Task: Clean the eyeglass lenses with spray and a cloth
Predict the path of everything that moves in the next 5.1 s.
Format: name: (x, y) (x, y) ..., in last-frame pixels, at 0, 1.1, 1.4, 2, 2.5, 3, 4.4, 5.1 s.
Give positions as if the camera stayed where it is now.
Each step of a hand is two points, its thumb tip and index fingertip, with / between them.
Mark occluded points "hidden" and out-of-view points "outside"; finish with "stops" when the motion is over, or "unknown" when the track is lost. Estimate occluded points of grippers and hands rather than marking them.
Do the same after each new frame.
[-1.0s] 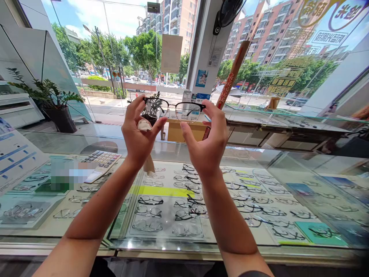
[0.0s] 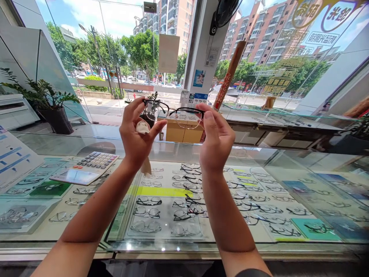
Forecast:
black half-rim eyeglasses: (173, 114) (175, 115) (174, 115) (171, 116) (172, 116) (175, 128) (213, 182) (235, 188)
beige cleaning cloth: (143, 131) (141, 132) (141, 134) (148, 156) (146, 152) (141, 144) (144, 199) (144, 199)
left hand: (168, 128)/(145, 99) (169, 127)/(144, 98) (170, 129)/(142, 100) (163, 120)/(142, 105) (165, 123)/(142, 105) (177, 136)/(162, 105) (211, 199)/(201, 197) (239, 191)/(226, 191)
right hand: (206, 112)/(196, 102) (211, 112)/(194, 101) (211, 112)/(193, 105) (204, 112)/(190, 108) (204, 114)/(190, 113) (183, 128)/(180, 130) (217, 196)/(210, 193) (262, 194)/(262, 203)

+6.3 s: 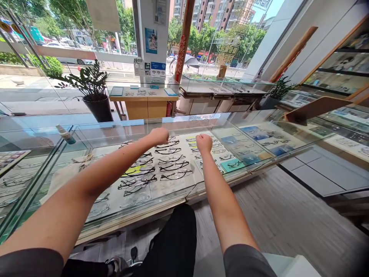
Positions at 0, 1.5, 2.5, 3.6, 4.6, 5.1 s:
black half-rim eyeglasses: (171, 142) (129, 132) (81, 141) (87, 142) (70, 140) (83, 137)
left hand: (167, 144)/(166, 142) (129, 131)/(127, 135) (74, 144)/(86, 146) (82, 145)/(92, 147) (68, 138)/(78, 141) (79, 145)/(86, 147)
right hand: (199, 137)/(202, 141) (203, 125)/(204, 135) (82, 145)/(100, 139) (103, 134)/(104, 135) (112, 146)/(100, 135) (79, 155)/(83, 148)

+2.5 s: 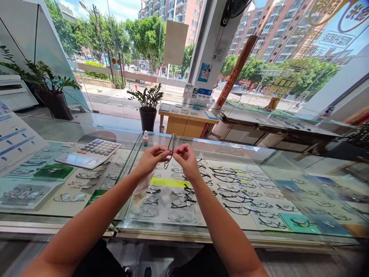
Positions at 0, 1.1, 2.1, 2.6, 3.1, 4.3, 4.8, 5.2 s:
black half-rim eyeglasses: (171, 150) (171, 151) (162, 146) (169, 147) (176, 142) (177, 147) (177, 149) (169, 154)
small spray bottle: (145, 139) (145, 139) (145, 139) (145, 139) (145, 139) (150, 139) (155, 149) (155, 150)
left hand: (172, 152)/(169, 154) (172, 153)/(170, 155) (165, 146)/(162, 148) (171, 153)/(168, 154) (153, 145)/(151, 138) (155, 145)/(149, 138) (157, 139)/(159, 147) (159, 143)/(158, 152)
right hand: (172, 153)/(181, 152) (184, 148)/(182, 148) (181, 158)/(177, 147) (162, 159)/(163, 154) (168, 155)/(167, 146) (173, 150)/(168, 150) (172, 150)/(166, 155) (166, 156)/(160, 162)

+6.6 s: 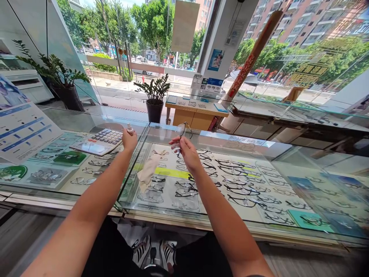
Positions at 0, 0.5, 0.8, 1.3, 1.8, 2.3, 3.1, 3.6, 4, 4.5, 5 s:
black half-rim eyeglasses: (183, 137) (183, 137) (184, 136) (183, 137) (183, 137) (183, 137) (180, 140) (173, 143) stops
beige cleaning cloth: (149, 169) (149, 169) (149, 169) (146, 172) (148, 160) (155, 164) (160, 144) (164, 137) (165, 137) (163, 141) (169, 138)
left hand: (136, 133)/(132, 131) (139, 132)/(130, 123) (157, 136)/(152, 138) (159, 156)/(156, 151) (162, 134)/(161, 138) (170, 150)/(172, 146) (165, 137)/(163, 137) (163, 135)/(164, 140) (164, 133)/(164, 139) (169, 138)/(152, 138) (170, 134)/(165, 137)
right hand: (180, 138)/(173, 142) (180, 137)/(173, 141) (181, 137)/(174, 141) (180, 137)/(174, 143) (180, 137)/(173, 141) (182, 137)/(175, 142) (180, 137)/(175, 142) (171, 144)/(166, 152) (168, 146)/(166, 156) stops

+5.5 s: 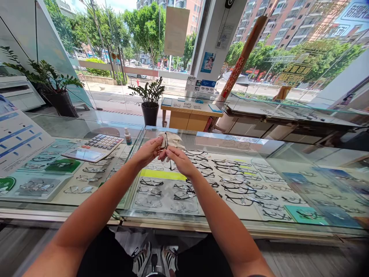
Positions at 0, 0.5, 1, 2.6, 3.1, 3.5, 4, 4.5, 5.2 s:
black half-rim eyeglasses: (169, 148) (169, 150) (169, 149) (181, 139) (177, 141) (179, 142) (178, 141) (175, 141) (180, 141)
beige cleaning cloth: (172, 142) (171, 142) (170, 142) hidden (168, 153) (173, 152) (172, 154) (169, 154) (174, 153)
right hand: (166, 149)/(162, 159) (166, 149)/(163, 160) (166, 149)/(162, 159) (180, 138)/(174, 140) (176, 141)/(168, 145) (178, 139)/(171, 140) (176, 140)/(168, 143) (173, 142)/(161, 143) (178, 141)/(170, 142)

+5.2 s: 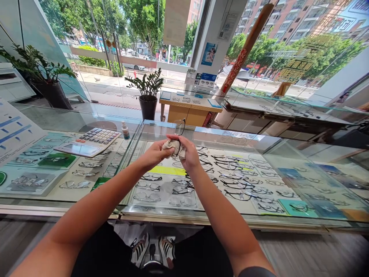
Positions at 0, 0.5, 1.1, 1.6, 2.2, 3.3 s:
black half-rim eyeglasses: (180, 136) (177, 137) (179, 136) (177, 138) (185, 135) (172, 138)
beige cleaning cloth: (174, 148) (169, 149) (171, 149) (170, 151) (155, 141) (153, 140)
left hand: (177, 150)/(174, 149) (176, 142)/(170, 147) (180, 153)/(173, 149) (174, 139)/(167, 149) (158, 126)/(156, 134) (165, 137)/(162, 127)
right hand: (178, 136)/(170, 137) (174, 137)/(165, 138) (176, 137)/(167, 137) (173, 138)/(164, 138) (184, 132)/(176, 133) (175, 139)/(170, 147)

